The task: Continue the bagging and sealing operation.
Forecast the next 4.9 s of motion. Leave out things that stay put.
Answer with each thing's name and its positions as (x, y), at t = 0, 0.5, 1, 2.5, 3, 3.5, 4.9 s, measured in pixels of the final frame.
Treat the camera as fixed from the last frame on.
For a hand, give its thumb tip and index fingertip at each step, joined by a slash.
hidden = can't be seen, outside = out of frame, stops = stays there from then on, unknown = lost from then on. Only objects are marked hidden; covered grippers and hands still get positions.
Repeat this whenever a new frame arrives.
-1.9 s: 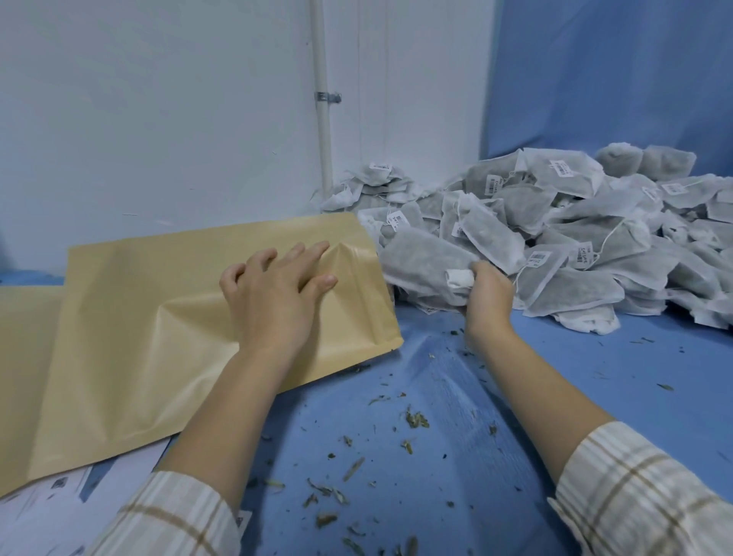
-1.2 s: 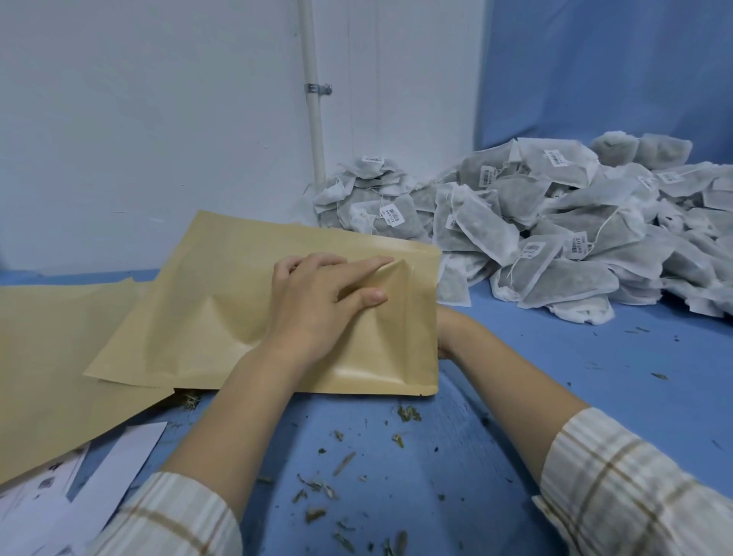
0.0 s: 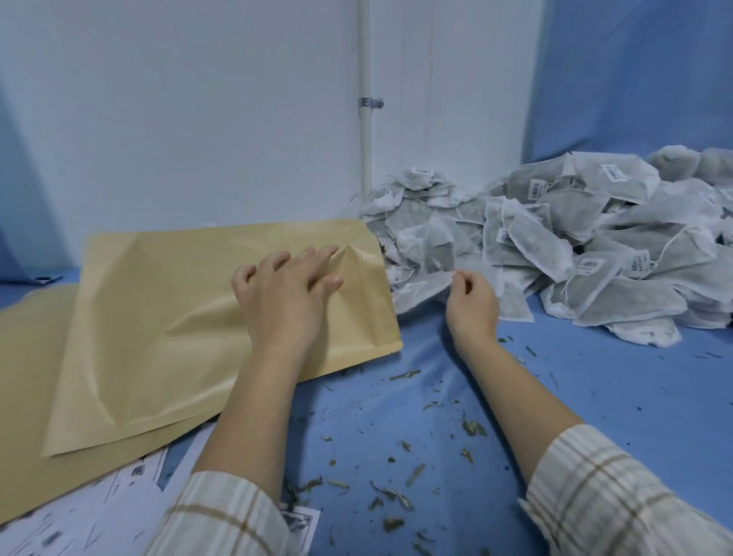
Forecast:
kraft paper pouch with window: (223, 327) (250, 325) (243, 324) (350, 299) hidden hidden hidden
white herb sachet: (429, 243) (428, 257) (436, 282) hidden hidden hidden hidden
left hand: (332, 265)/(332, 241) (360, 265)/(360, 241) (352, 264)/(351, 238) (469, 271)/(494, 230) unknown
right hand: (462, 276)/(450, 273) (438, 262)/(429, 255) (432, 292)/(456, 273) (450, 289)/(433, 281) unknown

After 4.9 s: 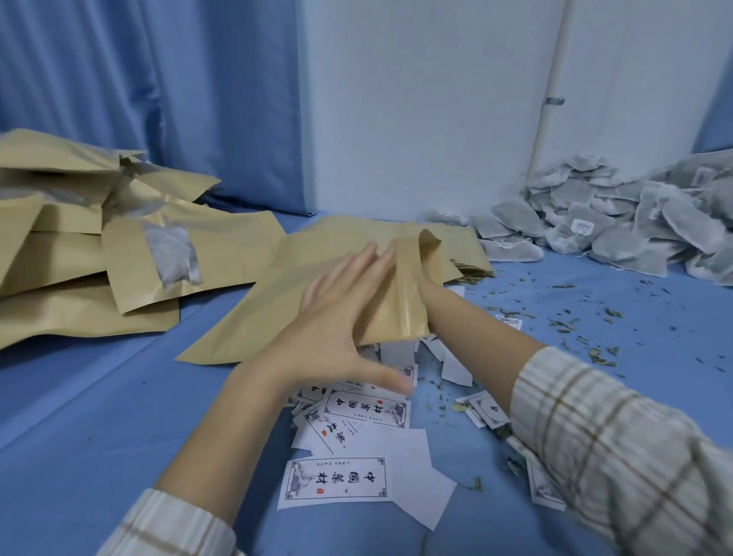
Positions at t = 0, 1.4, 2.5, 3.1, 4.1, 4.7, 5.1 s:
kraft paper pouch with window: (315, 304) hidden outside outside (393, 71) (368, 205) (150, 10)
left hand: (416, 387)/(400, 245) outside/(401, 24) (391, 49)/(378, 93) (380, 29)/(353, 79) (210, 82)/(228, 97) (287, 229)/(297, 238) (237, 224)/(286, 231)
right hand: (392, 255)/(379, 266) outside (412, 58)/(427, 70) (436, 66)/(466, 71) (441, 167)/(425, 178) (405, 237)/(399, 237) (197, 88)/(186, 126)

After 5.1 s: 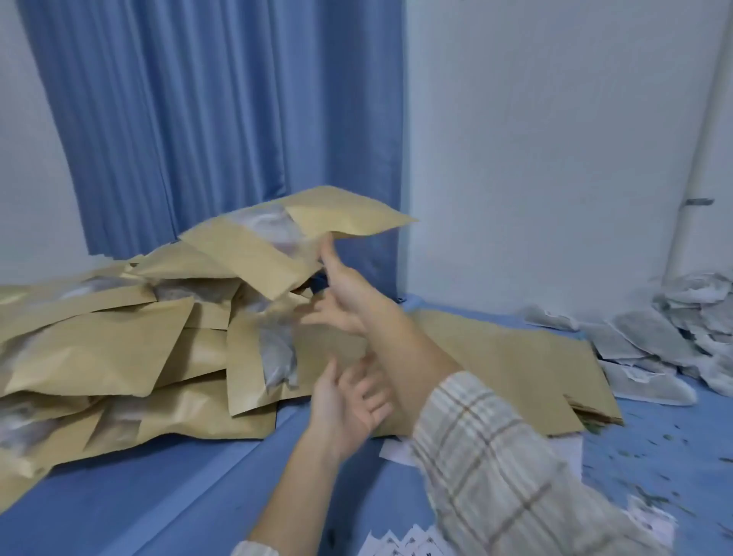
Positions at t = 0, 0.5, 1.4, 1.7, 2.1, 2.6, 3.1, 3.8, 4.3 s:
kraft paper pouch with window: (292, 232) (146, 305) (146, 305) (146, 305) (146, 305) hidden hidden hidden hidden
kraft paper pouch with window: (487, 367) (463, 366) (448, 322) (429, 286) (413, 424) (429, 453) (431, 468) (432, 461) (432, 457)
left hand: (335, 354)/(378, 360) (367, 372)/(377, 373) (399, 325)/(401, 329) (436, 342)/(439, 325) (543, 470)/(530, 421) (522, 436)/(530, 465) (515, 429)/(526, 458) (500, 437)/(496, 456) (498, 455)/(505, 470)
right hand: (316, 243)/(303, 266) (351, 347)/(361, 345) (439, 335)/(427, 329) (451, 297)/(452, 330) (524, 421)/(527, 426) (517, 457)/(516, 461) (508, 464)/(501, 462) (528, 447)/(529, 458) (537, 463)/(533, 467)

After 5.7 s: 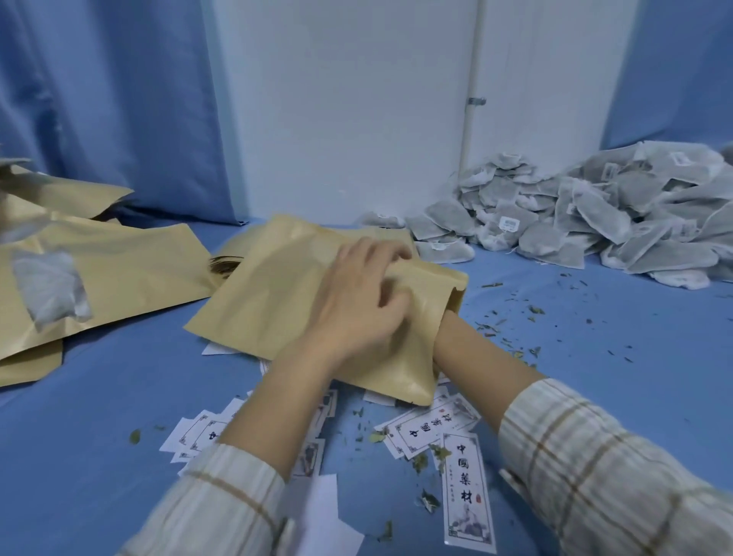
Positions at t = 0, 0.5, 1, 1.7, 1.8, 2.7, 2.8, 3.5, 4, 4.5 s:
kraft paper pouch with window: (326, 307) (388, 273) (437, 251) (415, 249) (423, 249) (430, 252) (427, 252) (452, 247) (431, 248) (423, 251)
white herb sachet: hidden hidden hidden (594, 191) (594, 191) (594, 191) (594, 191) (594, 191) (594, 191) (571, 213)
left hand: (409, 291)/(416, 265) (475, 270)/(469, 223) (498, 237)/(484, 208) (474, 241)/(464, 205) (479, 247)/(474, 210) (492, 249)/(484, 213) (489, 246)/(480, 211) (512, 254)/(508, 218) (492, 236)/(480, 204) (485, 239)/(473, 206)

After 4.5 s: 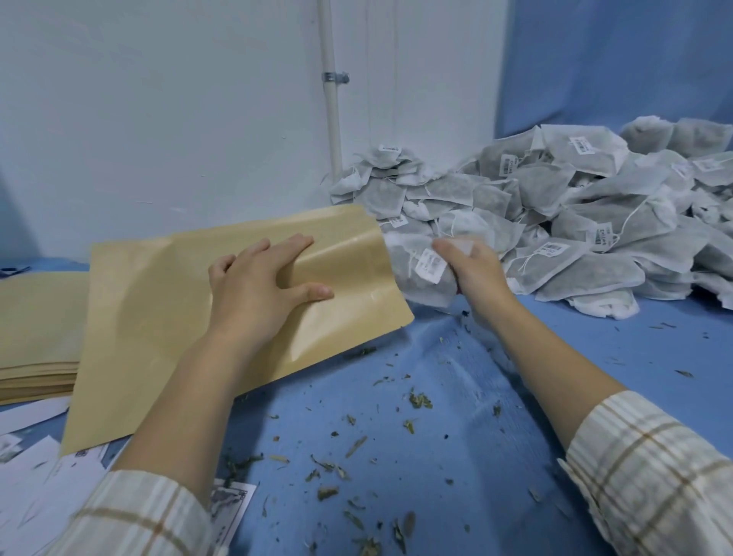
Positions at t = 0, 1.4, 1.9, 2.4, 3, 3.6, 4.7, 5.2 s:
kraft paper pouch with window: (229, 319) (229, 315) (249, 307) (302, 307) (204, 318) (204, 316) (254, 309) (190, 316)
white herb sachet: (472, 227) (436, 237) (413, 257) hidden hidden hidden hidden hidden
white herb sachet: hidden hidden hidden hidden (393, 289) (408, 241) hidden hidden
left hand: (335, 285)/(315, 231) (334, 276)/(314, 225) (350, 293)/(341, 232) (398, 305)/(395, 253) (321, 293)/(311, 246) (319, 295)/(308, 242) (352, 305)/(352, 251) (308, 299)/(300, 249)
right hand: (433, 238)/(432, 248) (457, 250)/(480, 234) (405, 276)/(396, 249) (386, 281)/(377, 293) (382, 297)/(388, 280) (410, 258)/(425, 248) (366, 293)/(346, 300) (372, 306)/(383, 281)

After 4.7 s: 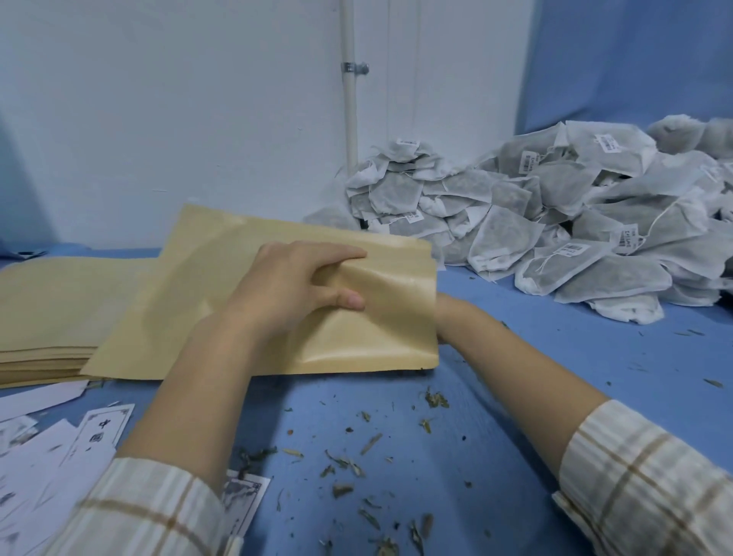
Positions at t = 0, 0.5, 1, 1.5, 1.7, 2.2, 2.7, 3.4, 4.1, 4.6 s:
kraft paper pouch with window: (269, 300) (205, 305) (208, 308) (252, 266) (173, 242) hidden hidden hidden hidden hidden
white printed label card: hidden (416, 281) (423, 253) (408, 217) (369, 112) hidden hidden hidden hidden hidden
left hand: (369, 300)/(370, 244) (323, 292)/(316, 241) (314, 275)/(304, 224) (303, 242)/(295, 178) (198, 197)/(209, 113) unknown
right hand: (381, 288)/(361, 295) (386, 301)/(397, 277) (452, 259)/(438, 248) (422, 220)/(413, 204) (367, 120)/(352, 84) unknown

